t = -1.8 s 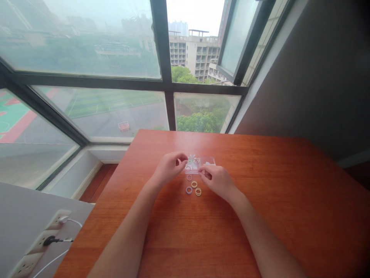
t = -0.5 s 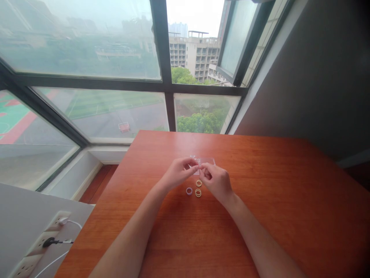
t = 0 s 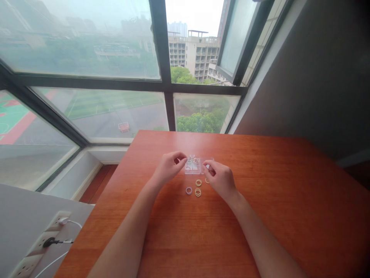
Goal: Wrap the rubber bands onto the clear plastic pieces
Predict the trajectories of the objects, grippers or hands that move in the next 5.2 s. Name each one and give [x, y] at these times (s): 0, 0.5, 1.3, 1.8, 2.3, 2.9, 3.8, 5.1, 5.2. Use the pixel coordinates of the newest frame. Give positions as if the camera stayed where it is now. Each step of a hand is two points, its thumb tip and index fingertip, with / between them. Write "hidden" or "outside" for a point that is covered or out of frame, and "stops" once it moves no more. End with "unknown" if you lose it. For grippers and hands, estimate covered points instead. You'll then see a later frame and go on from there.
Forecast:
purple rubber band: [188, 190] [188, 190] [193, 187] [201, 169] [199, 169] hidden hidden hidden hidden
purple rubber band: [188, 191] [188, 191] [194, 189] [194, 188] [194, 188] [194, 188] [196, 177] hidden hidden
left hand: [187, 160]/[188, 162] [185, 161]/[187, 162] [185, 162]/[187, 162] [195, 167]/[197, 168] [196, 167]/[197, 169] [186, 162]/[187, 163] stops
right hand: [205, 168]/[204, 167] [199, 177]/[196, 177] [195, 187]/[195, 189] [202, 168]/[202, 170] [202, 169]/[202, 169] [202, 171]/[201, 172] [198, 176]/[197, 177] [206, 167]/[204, 167] [206, 167]/[205, 167]

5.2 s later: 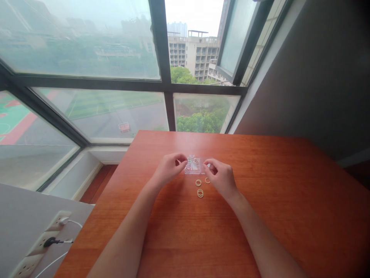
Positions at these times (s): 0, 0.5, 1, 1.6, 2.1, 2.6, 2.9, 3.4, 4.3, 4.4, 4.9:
yellow rubber band: [208, 181] [208, 181] [208, 181] [207, 180] [205, 179] [202, 169] [201, 169] hidden hidden hidden hidden
yellow rubber band: [198, 182] [198, 182] [198, 182] [198, 182] [198, 182] [198, 182] [198, 182] [198, 182] [200, 177] [203, 170] [202, 169]
left hand: [186, 162]/[188, 164] [184, 161]/[186, 162] [188, 166]/[190, 168] [187, 164]/[189, 165] [188, 164]/[190, 166] [200, 168]/[200, 170] [198, 167]/[199, 170] [194, 166]/[195, 167] [192, 164]/[194, 163] [193, 164]/[195, 164] [202, 168]/[202, 170]
right hand: [206, 167]/[205, 167] [207, 167]/[206, 168] [209, 171]/[207, 172] [211, 178]/[210, 179] [207, 177]/[207, 177] [205, 168]/[205, 168] [204, 168]/[203, 168] [204, 176]/[202, 178] [203, 175]/[202, 176] [204, 168]/[204, 169] [205, 168]/[204, 168]

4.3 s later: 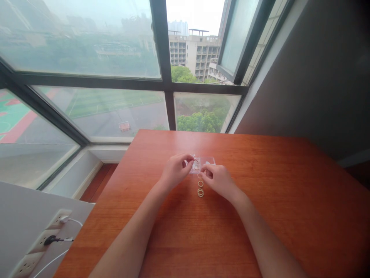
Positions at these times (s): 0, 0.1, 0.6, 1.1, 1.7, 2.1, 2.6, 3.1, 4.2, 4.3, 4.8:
yellow rubber band: [201, 176] [203, 169] [202, 168] hidden hidden hidden hidden hidden hidden hidden hidden
yellow rubber band: [201, 184] [201, 184] [201, 184] [201, 184] [201, 184] [201, 183] [202, 170] [202, 169] hidden hidden hidden
left hand: [192, 163]/[195, 163] [194, 164]/[196, 164] [203, 168]/[202, 170] [194, 165]/[196, 165] [189, 163]/[191, 162] [189, 165]/[192, 165] [194, 165]/[196, 165] [202, 169]/[202, 171] [189, 162]/[192, 161] stops
right hand: [203, 174]/[202, 175] [205, 168]/[204, 169] [206, 167]/[205, 168] [207, 166]/[206, 168] [204, 180]/[201, 180] [203, 181]/[203, 181] [206, 169]/[204, 169] [205, 167]/[205, 169] [203, 187]/[202, 188] [202, 191]/[201, 190] [203, 186]/[202, 187]

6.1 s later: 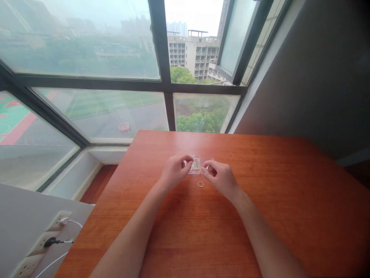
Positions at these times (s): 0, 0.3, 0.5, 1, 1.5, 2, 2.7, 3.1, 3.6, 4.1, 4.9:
yellow rubber band: [201, 184] [201, 184] [201, 184] [201, 184] [201, 185] [202, 173] [202, 169] [198, 165] hidden hidden hidden
left hand: [191, 163]/[193, 163] [201, 168]/[201, 170] [202, 169]/[202, 172] [193, 164]/[195, 164] [187, 162]/[191, 160] [189, 162]/[192, 162] [199, 167]/[200, 170] [194, 167]/[195, 168] [188, 164]/[191, 163] [186, 169]/[191, 170] [193, 171]/[188, 152]
right hand: [204, 170]/[203, 170] [205, 169]/[205, 170] [205, 169]/[205, 170] [205, 168]/[205, 168] [203, 183]/[202, 185] [204, 172]/[203, 173] [205, 168]/[205, 169] [205, 167]/[205, 168] [205, 168]/[204, 167] [205, 168]/[204, 168] [215, 165]/[216, 162]

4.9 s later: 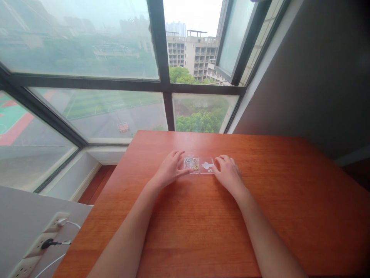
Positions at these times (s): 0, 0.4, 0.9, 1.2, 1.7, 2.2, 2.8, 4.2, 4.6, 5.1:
left hand: [192, 171]/[187, 152] [189, 175]/[188, 158] [192, 175]/[190, 159] [194, 175]/[192, 161] [195, 176]/[192, 161] [196, 180]/[194, 159] [198, 181]/[195, 161] [197, 178]/[195, 161] [196, 179]/[194, 162] [194, 171]/[192, 155]
right hand: [214, 165]/[215, 162] [211, 167]/[211, 161] [203, 168]/[205, 152] [197, 176]/[195, 161] [198, 175]/[197, 163] [199, 178]/[196, 163] [200, 179]/[196, 167] [202, 179]/[198, 165] [203, 179]/[198, 162] [207, 170]/[204, 161]

